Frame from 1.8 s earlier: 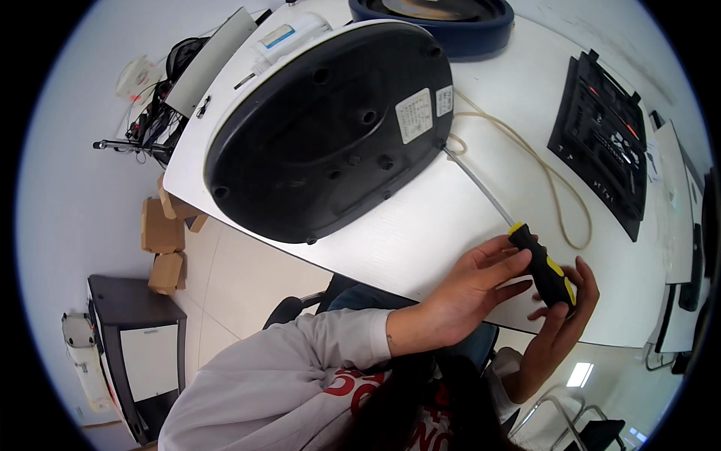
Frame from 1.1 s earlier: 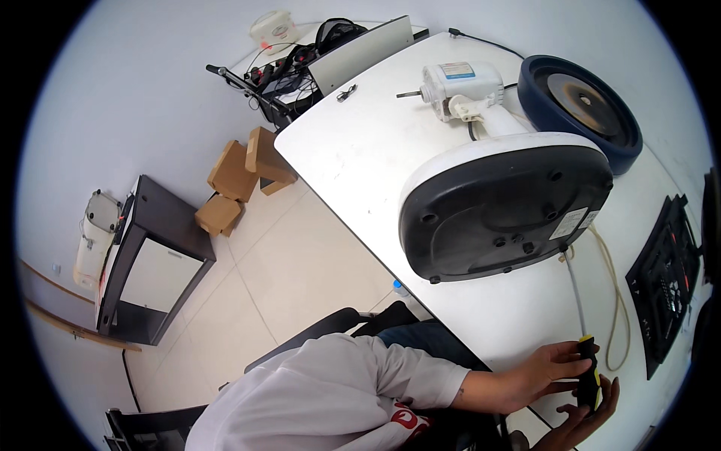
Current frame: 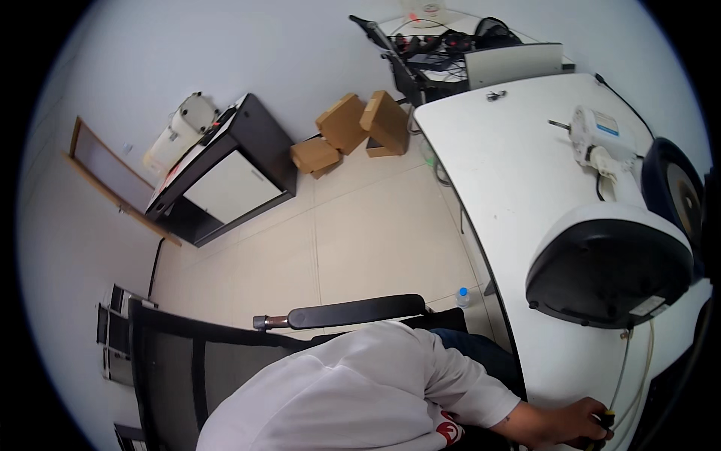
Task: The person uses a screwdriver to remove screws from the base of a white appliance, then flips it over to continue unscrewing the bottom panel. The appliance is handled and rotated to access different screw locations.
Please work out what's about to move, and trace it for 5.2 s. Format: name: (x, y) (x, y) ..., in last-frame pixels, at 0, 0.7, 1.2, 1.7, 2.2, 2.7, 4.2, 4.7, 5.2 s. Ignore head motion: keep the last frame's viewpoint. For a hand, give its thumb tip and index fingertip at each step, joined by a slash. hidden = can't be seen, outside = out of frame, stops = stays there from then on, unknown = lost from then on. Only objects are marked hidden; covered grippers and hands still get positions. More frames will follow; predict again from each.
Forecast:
small silver screw: hidden hidden hidden hidden hidden (632, 334) (636, 409) (640, 406) (644, 403)
left hand: (602, 433)/(610, 419) (600, 431)/(602, 432) (593, 422)/(603, 413) (603, 413)/(608, 411) (604, 409)/(610, 406) (603, 409)/(611, 405) (635, 408)/(639, 409) (640, 394)/(642, 391) (642, 392)/(647, 389)

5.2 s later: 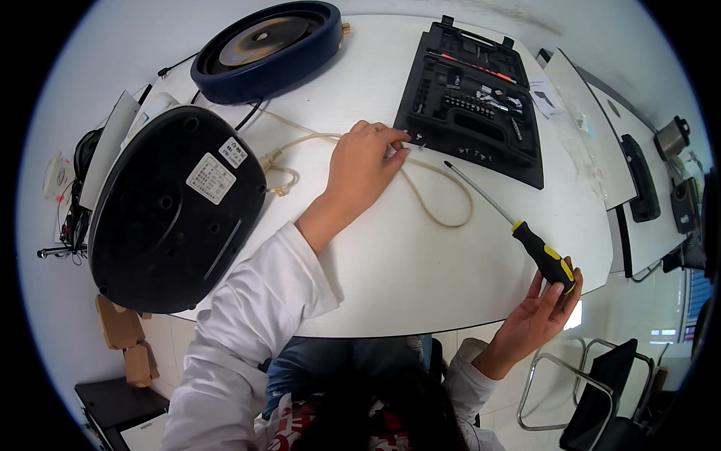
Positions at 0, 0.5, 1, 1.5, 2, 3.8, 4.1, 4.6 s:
black and yellow screwdriver: (520, 230) (526, 231) (433, 268) (347, 279) (342, 283) (325, 303) (325, 311) (329, 311)
left hand: (403, 151)/(405, 142) (412, 157)/(417, 145) (171, 319)/(128, 318) (162, 288)/(109, 279) unknown
right hand: (566, 286)/(577, 269) (575, 290)/(579, 267) (503, 313)/(512, 286) (426, 335)/(440, 300) (414, 334)/(432, 307) (373, 368)/(397, 322) (352, 372)/(378, 331) (344, 354)/(368, 333)

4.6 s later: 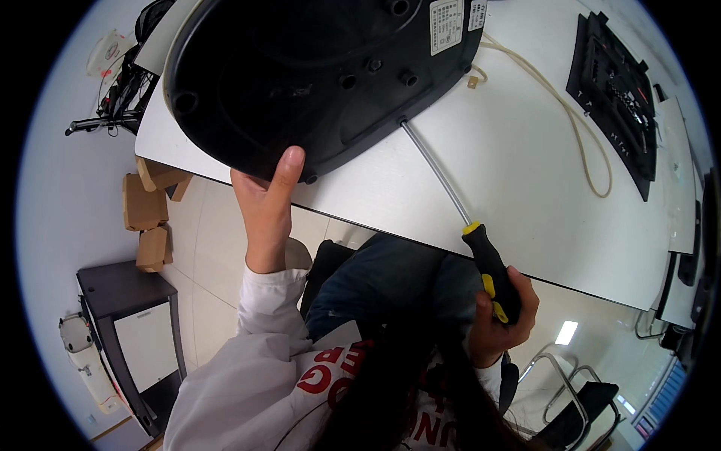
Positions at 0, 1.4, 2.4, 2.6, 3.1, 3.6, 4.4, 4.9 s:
black and yellow screwdriver: (474, 233) (481, 226) (489, 221) (484, 218) (467, 215) (493, 216) (478, 220) (472, 218)
left hand: (297, 154)/(259, 115) (294, 150)/(251, 113) (283, 143)/(248, 106) (278, 142)/(247, 104) (281, 139)/(259, 113) (355, 267)/(361, 240) (478, 231)/(488, 238) (483, 248)/(500, 245)
right hand: (473, 286)/(514, 270) (497, 296)/(538, 263) (488, 294)/(518, 251) (470, 297)/(514, 259) (475, 289)/(500, 259) (506, 291)/(509, 263) (509, 311)/(531, 289) (499, 310)/(518, 284)

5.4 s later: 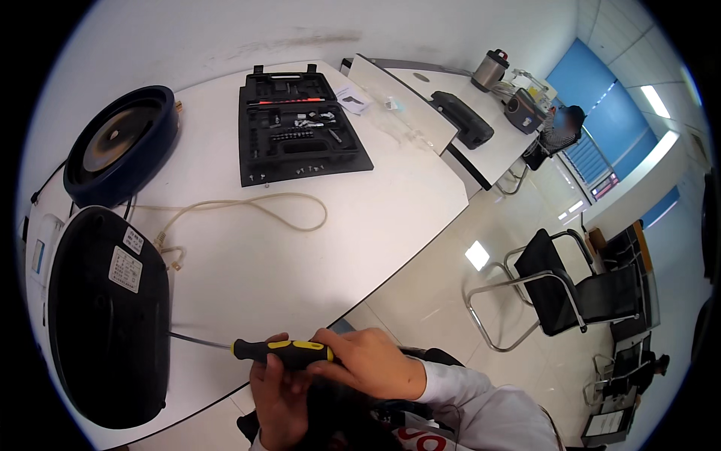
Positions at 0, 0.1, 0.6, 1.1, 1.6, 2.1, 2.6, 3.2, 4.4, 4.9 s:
black and yellow screwdriver: (243, 350) (241, 350) (254, 341) (261, 340) (264, 334) (268, 331) (272, 326) (271, 332) stops
left hand: (262, 357)/(281, 337) (267, 358)/(287, 338) (294, 360)/(293, 336) (300, 359)/(300, 333) (294, 356)/(297, 335) (289, 353)/(293, 327) (295, 351)/(300, 334) (291, 349)/(295, 337) (287, 348)/(293, 333) (288, 347)/(291, 327)
right hand: (321, 373)/(319, 345) (316, 373)/(312, 343) (326, 363)/(312, 331) (335, 356)/(314, 333) (337, 357)/(315, 334) (332, 350)/(325, 333) (335, 347)/(329, 314) (329, 357)/(321, 321) (327, 360)/(317, 324) (329, 364)/(316, 326)

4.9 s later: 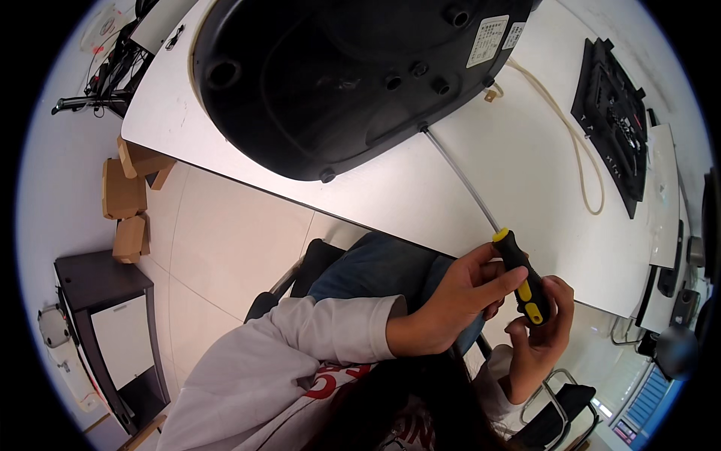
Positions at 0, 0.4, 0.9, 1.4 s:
black and yellow screwdriver: (504, 240) (505, 241) (507, 246) (512, 258)
small silver screw: hidden (424, 129) (424, 131) (433, 142)

